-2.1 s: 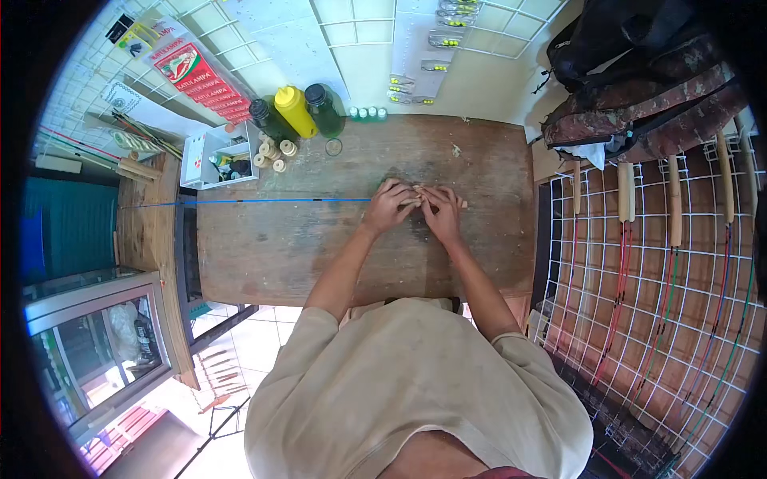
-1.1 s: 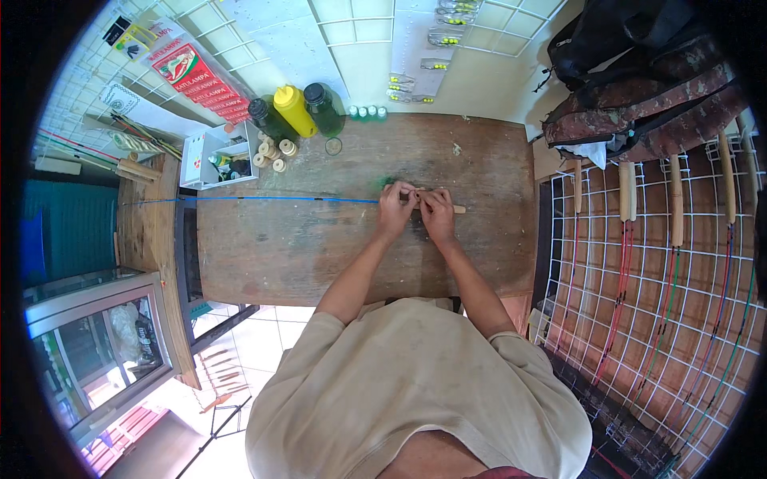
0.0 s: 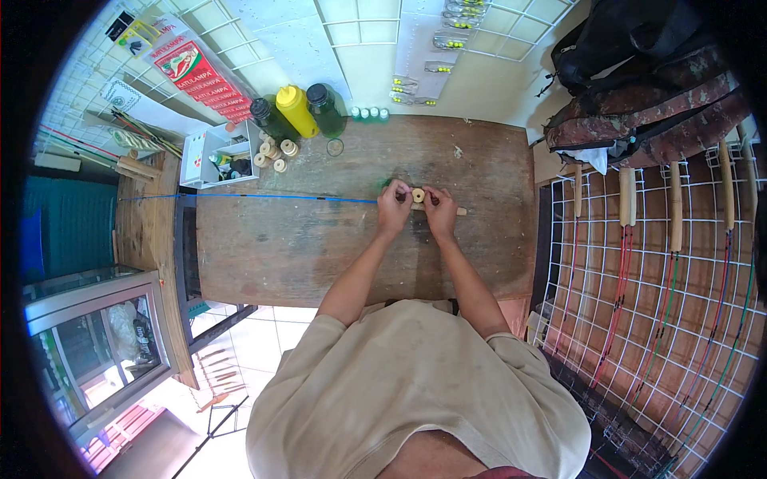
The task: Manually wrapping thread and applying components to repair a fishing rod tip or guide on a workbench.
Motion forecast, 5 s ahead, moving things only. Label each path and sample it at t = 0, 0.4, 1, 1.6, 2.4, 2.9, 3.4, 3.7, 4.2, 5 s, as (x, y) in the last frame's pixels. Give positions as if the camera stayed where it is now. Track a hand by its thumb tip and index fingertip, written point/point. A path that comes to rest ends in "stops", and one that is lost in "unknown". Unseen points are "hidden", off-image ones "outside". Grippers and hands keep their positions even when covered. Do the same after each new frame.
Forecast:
blue fishing rod with wooden handle: (314, 198) (314, 198) (314, 197) (314, 192) (311, 192) (309, 190) (300, 179) (305, 169) (314, 125) (412, 83)
small wooden spool: (418, 195) (417, 197) (415, 194) (417, 191) (414, 197) (414, 201) (401, 206) (395, 201) hidden hidden
left hand: (409, 193)/(405, 189) (407, 192)/(403, 188) (407, 209)/(412, 186) (409, 208)/(411, 185) (404, 209)/(407, 198) (393, 228)/(394, 222) (389, 216)/(387, 207) (388, 213)/(386, 204) (396, 208)/(388, 196) (409, 205)/(409, 196)
right hand: (428, 193)/(427, 186) (427, 196)/(424, 189) (419, 212)/(418, 185) (421, 208)/(421, 181) (420, 211)/(417, 198) (419, 215)/(416, 201) (405, 223)/(405, 209) (403, 220)/(405, 206) (404, 213)/(407, 198) (420, 207)/(420, 192)

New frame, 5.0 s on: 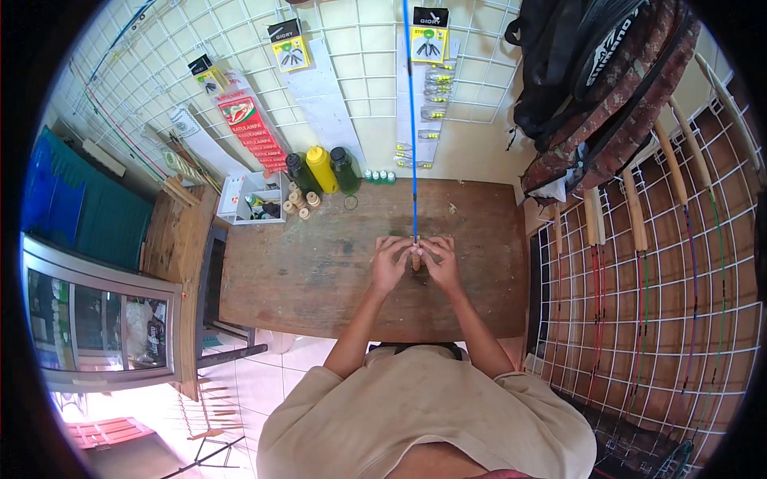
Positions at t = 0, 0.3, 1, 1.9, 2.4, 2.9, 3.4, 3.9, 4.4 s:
blue fishing rod with wooden handle: (413, 150) (435, 148) (396, 120) (299, 113) (250, 126) (213, 138) (166, 144) (151, 129) (156, 135)
left hand: (410, 250)/(410, 242) (413, 251)/(413, 242) (381, 250)/(381, 242) (298, 236)/(297, 229) (284, 247)/(282, 238) (245, 249)/(243, 242) (191, 239)/(192, 233) (174, 221)/(172, 215) (175, 210)/(173, 206)
right hand: (420, 253)/(420, 240) (423, 252)/(423, 241) (393, 250)/(389, 238) (309, 240)/(305, 227) (292, 248)/(287, 233) (250, 249)/(247, 238) (195, 238)/(193, 228) (175, 220)/(174, 211) (175, 208)/(175, 200)

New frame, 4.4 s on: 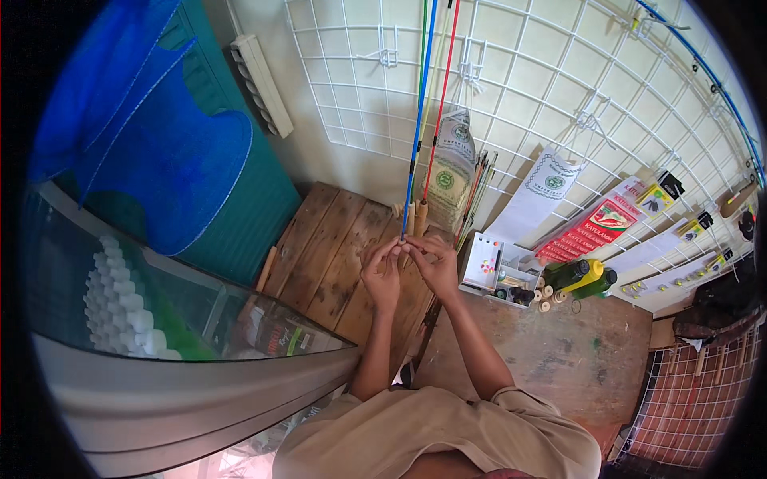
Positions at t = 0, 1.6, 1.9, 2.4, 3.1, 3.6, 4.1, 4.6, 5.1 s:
blue fishing rod with wooden handle: (418, 123) (388, 130) (385, 132) (382, 126) (383, 128) (384, 146) stops
left hand: (398, 249)/(395, 240) (382, 225)/(377, 211) (385, 219)/(378, 206) (389, 211)/(382, 196) (394, 215)/(386, 205) (406, 229)/(398, 213) (437, 239)/(442, 230) (447, 244)/(452, 234) (449, 258)/(452, 242)
right hand: (406, 249)/(407, 236) (413, 231)/(412, 222) (414, 234)/(412, 225) (411, 224)/(417, 208) (423, 231)/(428, 215) (432, 235)/(441, 221) (467, 232)/(476, 219) (472, 227)/(474, 221) (466, 239)/(470, 238)

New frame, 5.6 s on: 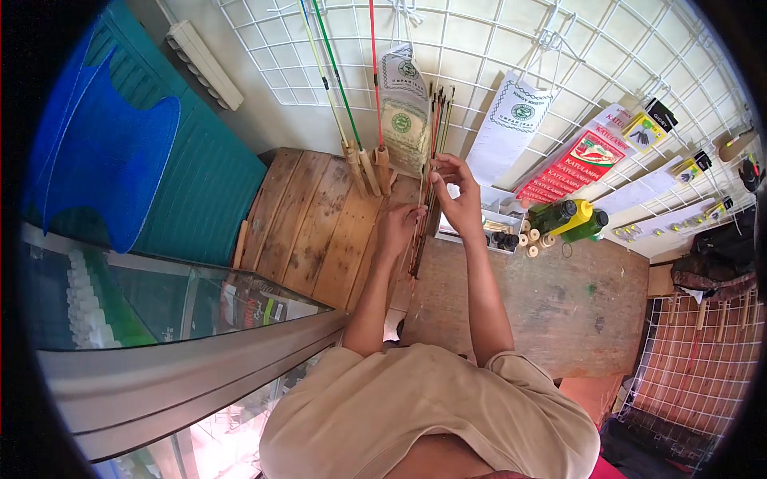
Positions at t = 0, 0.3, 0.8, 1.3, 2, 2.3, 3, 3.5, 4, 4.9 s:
yellow fishing rod with brown handle: (429, 168) (436, 155) (447, 151) (439, 135) (441, 123) (442, 120) (451, 120) (495, 129) (503, 116) (627, 177)
left hand: (421, 212)/(423, 209) (424, 201)/(432, 193) (428, 219)/(428, 202) (421, 210)/(427, 205) (427, 207)/(428, 199) (424, 219)/(425, 205) (430, 214)/(431, 206) (452, 220)/(456, 212) (475, 245)/(472, 234) (577, 278)/(577, 270)
right hand: (437, 175)/(438, 161) (429, 223)/(424, 211) (436, 196)/(436, 186) (442, 199)/(443, 180) (422, 223)/(424, 217) (430, 212)/(430, 205) (444, 202)/(443, 186) (447, 239)/(446, 229) (475, 251)/(474, 244) (573, 281)/(573, 274)

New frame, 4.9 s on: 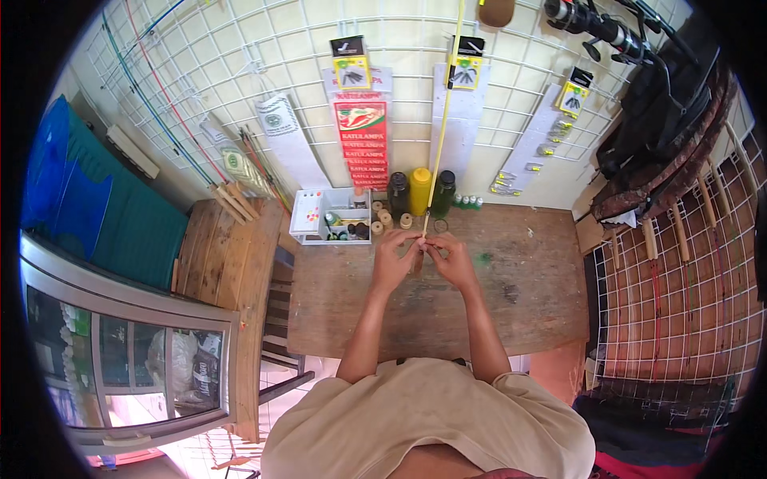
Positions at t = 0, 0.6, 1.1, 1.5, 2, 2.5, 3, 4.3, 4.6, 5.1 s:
yellow fishing rod with brown handle: (443, 123) (492, 131) (474, 128) (468, 135) (470, 135) (460, 130) stops
left hand: (421, 242)/(419, 234) (459, 236)/(458, 230) (454, 226)/(451, 221) (451, 227)/(449, 222) (451, 228)/(447, 222) (446, 226)/(443, 219) (446, 223)/(445, 217) (445, 217)/(443, 212) (445, 218)/(443, 211) (440, 223)/(439, 217)
right hand: (425, 247)/(423, 240) (464, 239)/(464, 232) (460, 232)/(458, 224) (458, 233)/(456, 224) (454, 233)/(452, 226) (453, 231)/(450, 223) stops

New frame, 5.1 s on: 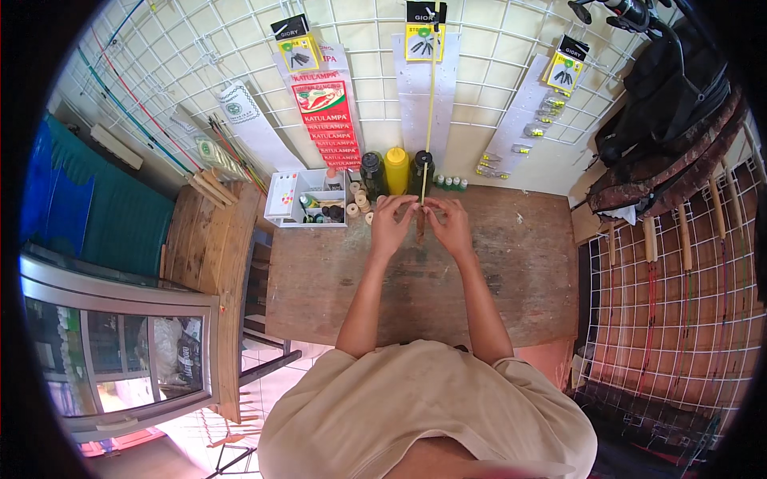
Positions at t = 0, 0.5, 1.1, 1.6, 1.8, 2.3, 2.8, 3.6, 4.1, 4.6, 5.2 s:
small wooden spool: (352, 210) (352, 210) (352, 210) (352, 210) (352, 208) (352, 207) (355, 212) (362, 223) (350, 212) stops
left hand: (415, 207)/(414, 200) (383, 230)/(384, 224) (355, 225)/(356, 212) (358, 220)/(358, 203) (357, 220)/(356, 205) (359, 219)/(357, 204) (364, 224)/(360, 206) (368, 231)/(361, 215) (355, 222)/(350, 205) (358, 222)/(358, 205) (375, 239)/(369, 218)
right hand: (427, 211)/(427, 201) (415, 231)/(417, 221) (379, 229)/(378, 218) (374, 219)/(373, 205) (375, 220)/(371, 205) (376, 223)/(372, 208) (369, 225)/(373, 209) (381, 229)/(384, 223) (377, 226)/(377, 214) (380, 231)/(382, 219) (382, 229)/(381, 219)

